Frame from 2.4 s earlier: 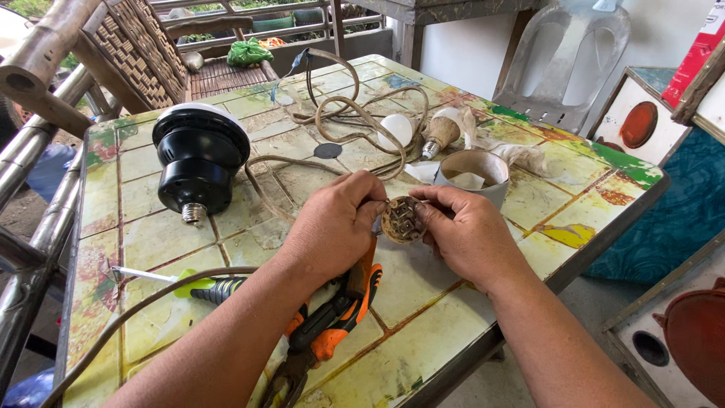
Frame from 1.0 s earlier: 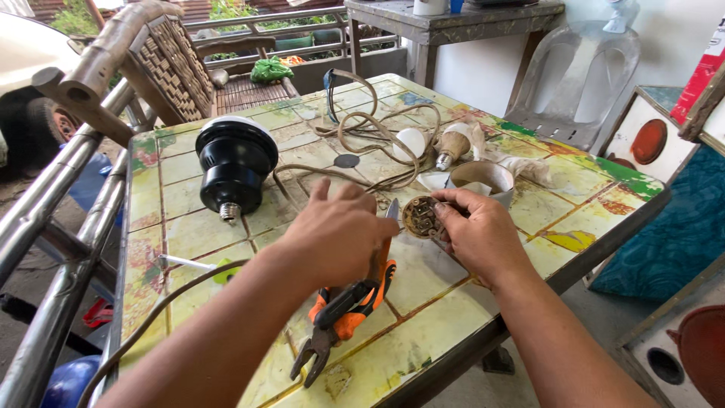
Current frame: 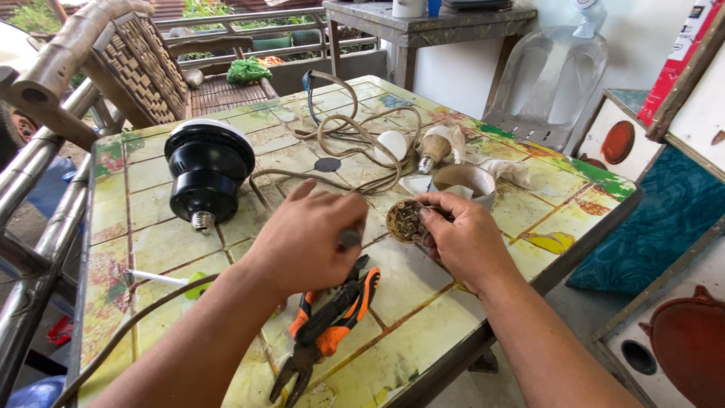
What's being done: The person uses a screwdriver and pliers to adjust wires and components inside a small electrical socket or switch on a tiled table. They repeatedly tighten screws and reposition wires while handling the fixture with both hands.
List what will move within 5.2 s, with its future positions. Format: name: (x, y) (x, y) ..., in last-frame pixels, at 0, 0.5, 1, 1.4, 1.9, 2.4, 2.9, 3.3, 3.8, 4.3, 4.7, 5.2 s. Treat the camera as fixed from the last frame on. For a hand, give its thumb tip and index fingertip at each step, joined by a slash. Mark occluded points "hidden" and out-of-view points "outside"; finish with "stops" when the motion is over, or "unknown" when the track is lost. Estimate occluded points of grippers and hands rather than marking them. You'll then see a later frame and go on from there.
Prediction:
wooden-handled knife: (349, 240) (324, 199) (347, 211) (352, 213) (356, 216) (343, 210) (281, 196) (300, 195) (382, 284) (396, 275) stops
left hand: (350, 242)/(355, 227) (347, 211)/(353, 194) (366, 218)/(357, 208) (371, 222)/(361, 209) (375, 226)/(366, 211) (360, 220)/(352, 208) (286, 152)/(301, 178) (322, 167)/(336, 171) (401, 293)/(384, 270) (357, 259)/(381, 250) (289, 204)/(303, 187) (323, 219)/(331, 207)

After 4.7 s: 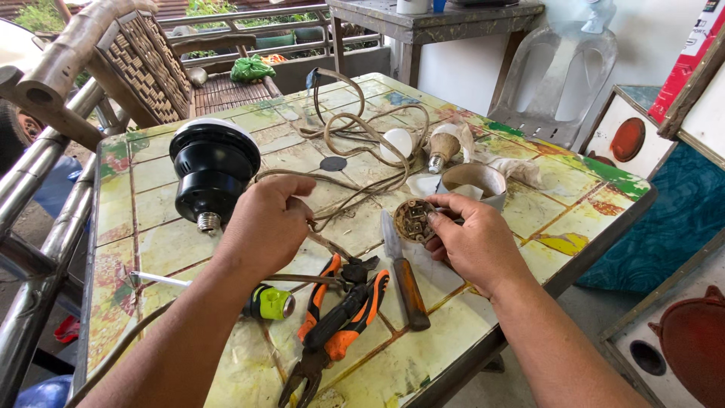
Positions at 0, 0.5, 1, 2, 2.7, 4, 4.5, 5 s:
green and black screwdriver: (247, 298) (247, 298) (247, 298) (247, 298) (205, 295) (203, 300) stops
left hand: (297, 204)/(311, 186) (331, 219)/(340, 207) (392, 219)/(391, 209) (413, 219)/(406, 213) (395, 231)/(406, 223) (394, 228)/(399, 221) (398, 226)/(401, 222) (399, 224)/(401, 220)

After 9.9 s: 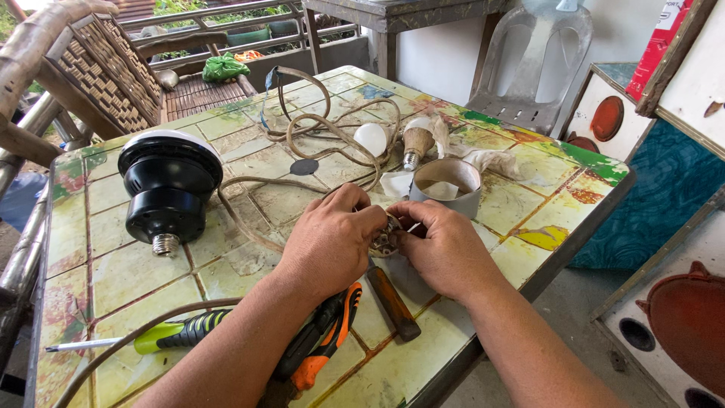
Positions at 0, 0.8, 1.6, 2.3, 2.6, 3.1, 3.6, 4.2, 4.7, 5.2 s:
left hand: (367, 235)/(380, 227) (364, 236)/(378, 225) (376, 231)/(379, 222) (372, 229)/(375, 221) (372, 229)/(373, 218) (371, 230)/(371, 223) (370, 241)/(372, 220) (372, 236)/(373, 231) (368, 247)/(372, 242) (363, 237)/(376, 223)
right hand: (397, 237)/(390, 210) (396, 238)/(387, 212) (396, 233)/(389, 213) (388, 237)/(393, 216) (387, 235)/(386, 214) (391, 231)/(392, 215) (391, 226)/(394, 217) (392, 227)/(398, 222) (393, 228)/(399, 222) (404, 233)/(404, 220)

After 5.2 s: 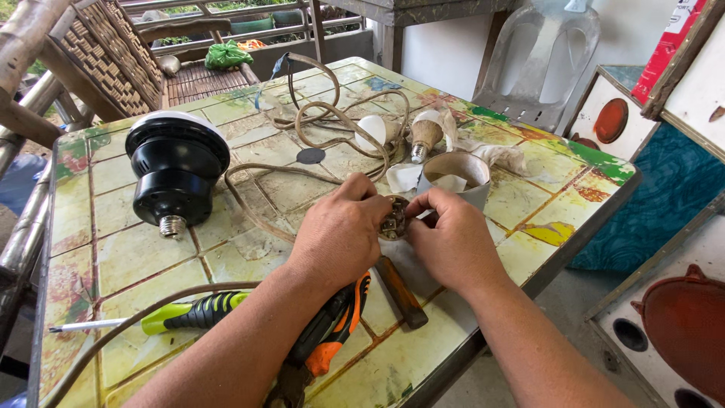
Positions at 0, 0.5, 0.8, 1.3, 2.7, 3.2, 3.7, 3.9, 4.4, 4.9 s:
left hand: (373, 228)/(386, 214) (375, 225)/(385, 214) (376, 224)/(385, 213) (381, 224)/(387, 215) (384, 225)/(382, 216) (378, 228)/(384, 219) (385, 222)/(388, 212) (387, 220)/(390, 211) (385, 222)/(388, 211) (383, 226)/(385, 218)
right hand: (412, 225)/(413, 213) (405, 224)/(405, 205) (400, 224)/(403, 205) (404, 228)/(404, 204) (400, 220)/(403, 209) (408, 216)/(405, 200) (413, 220)/(410, 194) (408, 223)/(412, 203) (404, 225)/(405, 207) (404, 227)/(404, 214)

